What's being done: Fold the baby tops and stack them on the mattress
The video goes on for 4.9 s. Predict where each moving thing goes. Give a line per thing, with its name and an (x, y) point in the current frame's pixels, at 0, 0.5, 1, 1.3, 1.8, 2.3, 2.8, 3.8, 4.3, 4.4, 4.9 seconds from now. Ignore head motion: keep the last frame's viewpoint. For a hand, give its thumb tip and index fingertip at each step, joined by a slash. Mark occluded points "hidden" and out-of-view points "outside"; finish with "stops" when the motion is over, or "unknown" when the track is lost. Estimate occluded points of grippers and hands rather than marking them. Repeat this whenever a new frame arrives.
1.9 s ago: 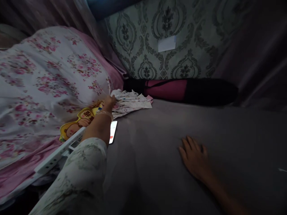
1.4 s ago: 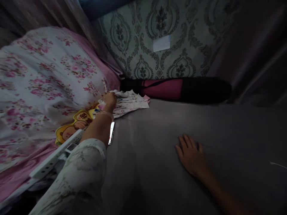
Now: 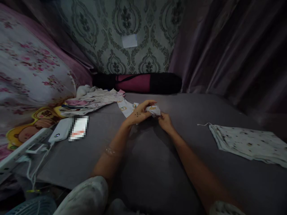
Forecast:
white baby top with orange lion print: (152, 110) (153, 108) (157, 120) (154, 120) (156, 116) (157, 117) (154, 113) (145, 97) (151, 98) (153, 93) (152, 97)
left hand: (150, 114)/(158, 102) (146, 110)/(147, 106) (153, 118)/(156, 115) (154, 116)/(156, 116) (145, 111)/(147, 110) (145, 113)/(145, 113) (140, 101)/(140, 103) (119, 67)/(118, 70) (129, 66)/(127, 67) (129, 64)/(129, 66) (126, 63)/(128, 66)
right hand: (157, 115)/(153, 112) (171, 107)/(172, 106) (167, 120)/(167, 115) (157, 118)/(156, 116) (165, 111)/(165, 110) (167, 113)/(168, 112) (169, 112)/(171, 114) (184, 72)/(181, 74) (184, 72)/(181, 76) (184, 72)/(180, 75) (181, 69)/(180, 72)

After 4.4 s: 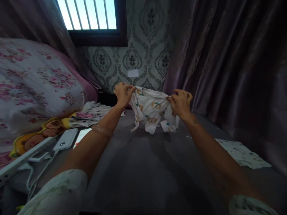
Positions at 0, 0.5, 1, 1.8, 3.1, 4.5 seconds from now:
white baby top with orange lion print: (152, 109) (151, 112) (148, 112) (146, 151) (146, 139) (145, 134)
left hand: (137, 90)/(136, 90) (134, 89)/(135, 90) (130, 90)/(130, 91) unknown
right hand: (170, 97)/(169, 98) (169, 95)/(169, 97) (169, 97)/(171, 99) (158, 126)/(161, 128) (153, 120)/(153, 120) (166, 131)/(163, 131)

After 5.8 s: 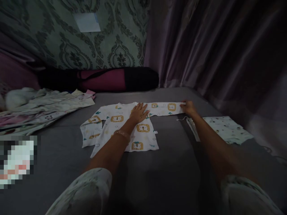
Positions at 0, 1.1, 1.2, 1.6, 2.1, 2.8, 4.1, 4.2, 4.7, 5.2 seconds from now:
white baby top with orange lion print: (126, 125) (127, 125) (127, 125) (127, 126) (123, 129) (121, 130) (125, 125) stops
right hand: (179, 104)/(179, 104) (158, 109)/(158, 105) (162, 109)/(162, 105) (168, 107)/(169, 104) (128, 108)/(133, 103) (113, 107)/(114, 102) (104, 112)/(105, 106) (103, 113)/(105, 106) unknown

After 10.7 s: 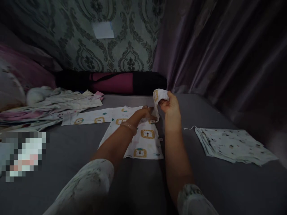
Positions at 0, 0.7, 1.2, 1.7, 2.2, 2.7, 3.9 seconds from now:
right hand: (168, 91)/(165, 90) (142, 102)/(141, 101) (137, 102)/(133, 106) (163, 97)/(158, 98) (148, 105)/(146, 104) (134, 114)/(137, 109) (140, 112)/(142, 107)

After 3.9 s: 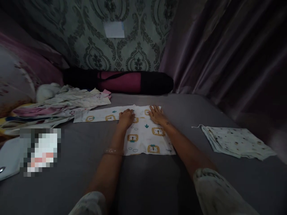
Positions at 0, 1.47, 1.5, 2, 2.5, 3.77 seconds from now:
left hand: (134, 114)/(134, 112) (116, 111)/(118, 108) (115, 111)/(117, 108) (110, 110)/(112, 108) (93, 114)/(87, 113) unknown
right hand: (149, 111)/(150, 106) (129, 111)/(132, 106) (129, 111)/(131, 106) (126, 111)/(129, 106) (124, 112)/(127, 106) (120, 113)/(121, 108)

